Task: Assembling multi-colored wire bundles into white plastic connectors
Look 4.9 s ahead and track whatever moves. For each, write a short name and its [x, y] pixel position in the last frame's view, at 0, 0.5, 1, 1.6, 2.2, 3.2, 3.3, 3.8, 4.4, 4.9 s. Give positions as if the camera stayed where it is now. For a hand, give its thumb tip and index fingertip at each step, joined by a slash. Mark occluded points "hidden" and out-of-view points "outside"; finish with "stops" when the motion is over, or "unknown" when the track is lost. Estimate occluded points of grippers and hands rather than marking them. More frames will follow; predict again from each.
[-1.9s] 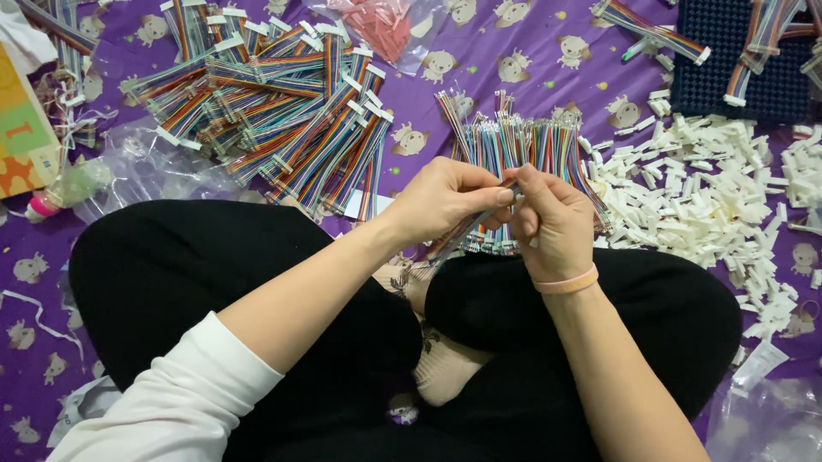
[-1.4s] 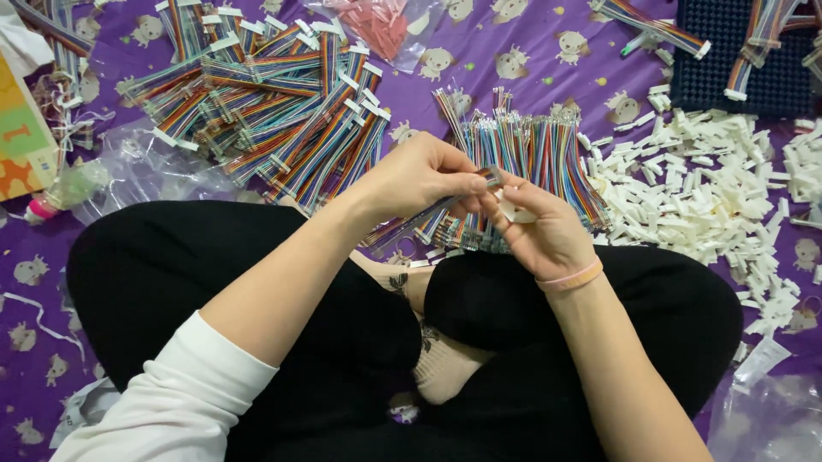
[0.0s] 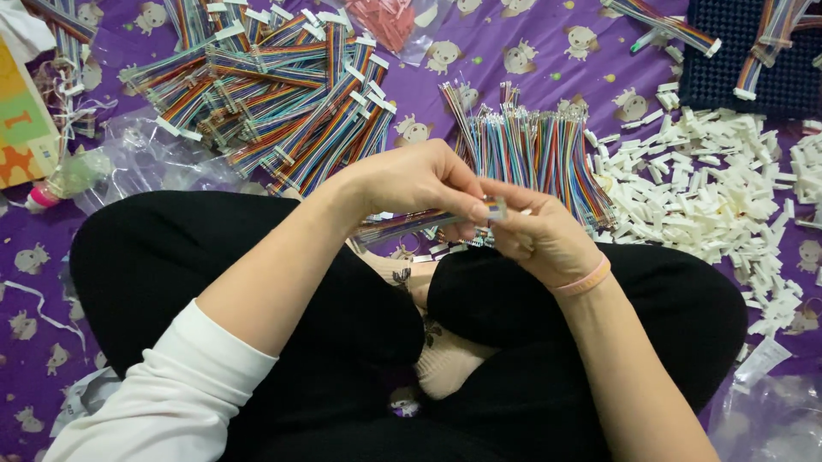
rainbow ribbon cable: [421, 221] [412, 221] [410, 221] [408, 222] [409, 229] [407, 223] [405, 226] [403, 217] [411, 211] [412, 202]
white plastic connector: [497, 209] [490, 214] [486, 217] [484, 219] [479, 214] [481, 207] [475, 212] [477, 209] [484, 203] [483, 196]
handful of white plastic connectors: [524, 231] [531, 230] [531, 229] [531, 220] [528, 214] [526, 213] [520, 218] [522, 215] [528, 209] [527, 208]
left hand: [483, 216]/[485, 218] [466, 227]/[467, 228] [465, 229]/[465, 231] [461, 229]/[461, 229] [464, 230]/[461, 231] [461, 213]/[462, 225] [459, 217]/[461, 228] [468, 213]/[462, 226] [476, 202]/[471, 218] [470, 201]/[464, 211]
right hand: [491, 211]/[480, 189] [491, 219]/[483, 204] [489, 219]/[480, 206] [488, 223]/[479, 204] [484, 216]/[480, 203] [479, 208]/[480, 196] [472, 213]/[475, 200] [474, 211]/[477, 199] [483, 203]/[485, 191] [481, 197]/[482, 189]

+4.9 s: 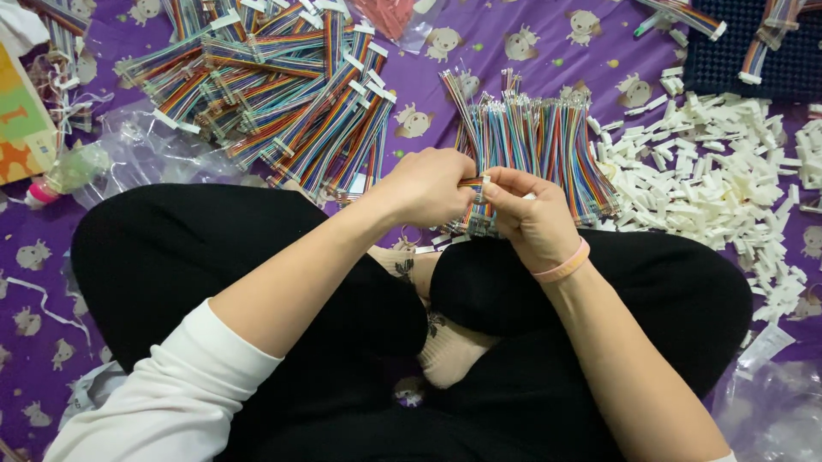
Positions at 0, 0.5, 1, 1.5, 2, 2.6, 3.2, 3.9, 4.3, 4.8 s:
rainbow ribbon cable: [414, 193] [413, 189] [301, 129] [310, 124] stops
rainbow ribbon cable: hidden hidden [525, 184] [505, 190] [506, 109] [469, 130] [446, 193] [457, 233] [454, 238] [452, 229]
white plastic connector: [485, 186] [488, 181] [436, 135] [382, 88] stops
left hand: [472, 192]/[466, 201] [470, 179]/[466, 190] [401, 144]/[413, 133] [501, 191]/[489, 211] [507, 155]/[504, 166] [496, 129]/[500, 137] [498, 123]/[493, 139] [507, 198]/[505, 196] [503, 196]/[500, 194] [511, 195]/[506, 195]
right hand: [483, 188]/[484, 179] [486, 186]/[486, 177] [521, 161]/[515, 175] [504, 187]/[517, 223] [504, 187]/[491, 199] [476, 206]/[485, 226] [490, 186]/[486, 209] [517, 162]/[503, 168] [520, 150]/[512, 196] [519, 159]/[520, 203]

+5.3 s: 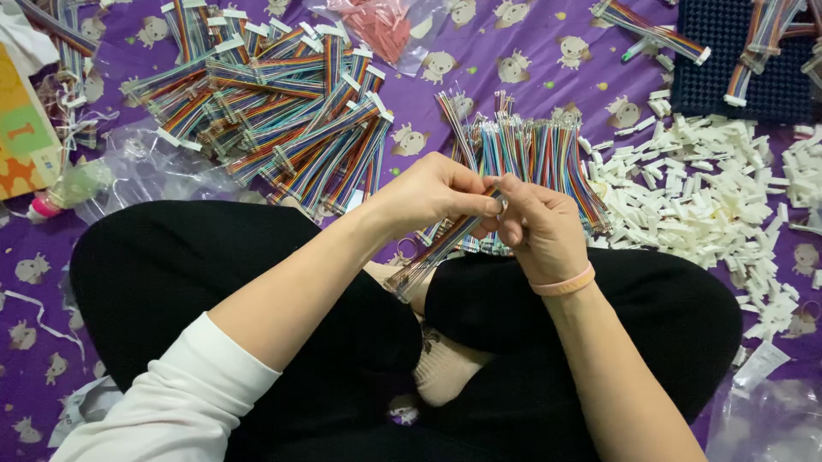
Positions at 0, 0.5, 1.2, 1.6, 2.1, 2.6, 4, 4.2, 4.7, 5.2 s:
rainbow ribbon cable: [444, 245] [441, 211] [427, 215] [415, 216] [409, 217] [408, 218] [412, 228] [412, 229] [411, 232] [420, 213]
white plastic connector: hidden hidden hidden [490, 207] [489, 214] [485, 217] [475, 215] [472, 218] [474, 218] [489, 200]
handful of white plastic connectors: hidden [517, 207] [527, 221] [524, 237] [527, 240] [526, 240] hidden hidden hidden hidden
left hand: [497, 210]/[495, 210] [494, 185]/[494, 188] [493, 208]/[493, 210] [477, 220]/[475, 220] [469, 226]/[466, 227] [466, 229]/[461, 230] [465, 227]/[460, 233] [461, 228]/[461, 233] [460, 224]/[457, 239] [462, 202]/[454, 215]
right hand: [504, 166]/[497, 209] [521, 190]/[506, 175] [508, 186]/[489, 179] [492, 215]/[484, 200] [491, 220]/[482, 207] [490, 221]/[479, 208] [477, 217]/[477, 210] [472, 222]/[474, 213] [468, 223]/[472, 210] [484, 198]/[487, 190]

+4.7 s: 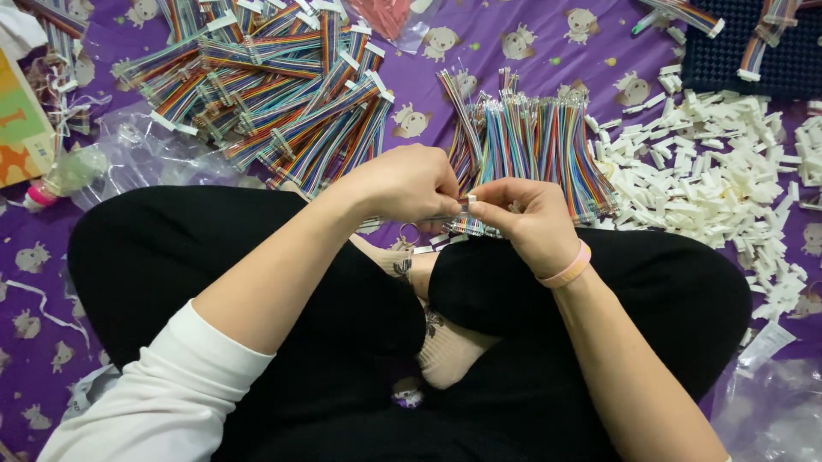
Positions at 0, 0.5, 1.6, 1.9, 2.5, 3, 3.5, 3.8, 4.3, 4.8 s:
rainbow ribbon cable: [403, 216] [413, 196] [350, 152] stops
rainbow ribbon cable: hidden hidden [483, 195] [571, 120] [487, 125] [453, 146] [452, 225] stops
white plastic connector: [471, 201] [487, 182] [399, 111] stops
handful of white plastic connectors: hidden hidden [521, 218] hidden hidden hidden hidden [540, 205] [538, 205] [533, 209]
left hand: [458, 207]/[454, 223] [458, 185]/[450, 199] [473, 183]/[490, 186] [479, 145]/[503, 140] [494, 158]/[496, 167] [465, 96]/[467, 110] [506, 190]/[505, 197] [505, 196]/[505, 199] [502, 197]/[502, 194] [497, 193]/[494, 192]
right hand: [465, 206]/[469, 193] [481, 180]/[485, 172] [496, 168]/[481, 208] [515, 200]/[513, 216] [478, 202]/[481, 207] [466, 217]/[479, 226] [514, 151]/[500, 165] [521, 151]/[519, 190] [518, 150]/[510, 183] [515, 152]/[500, 182]

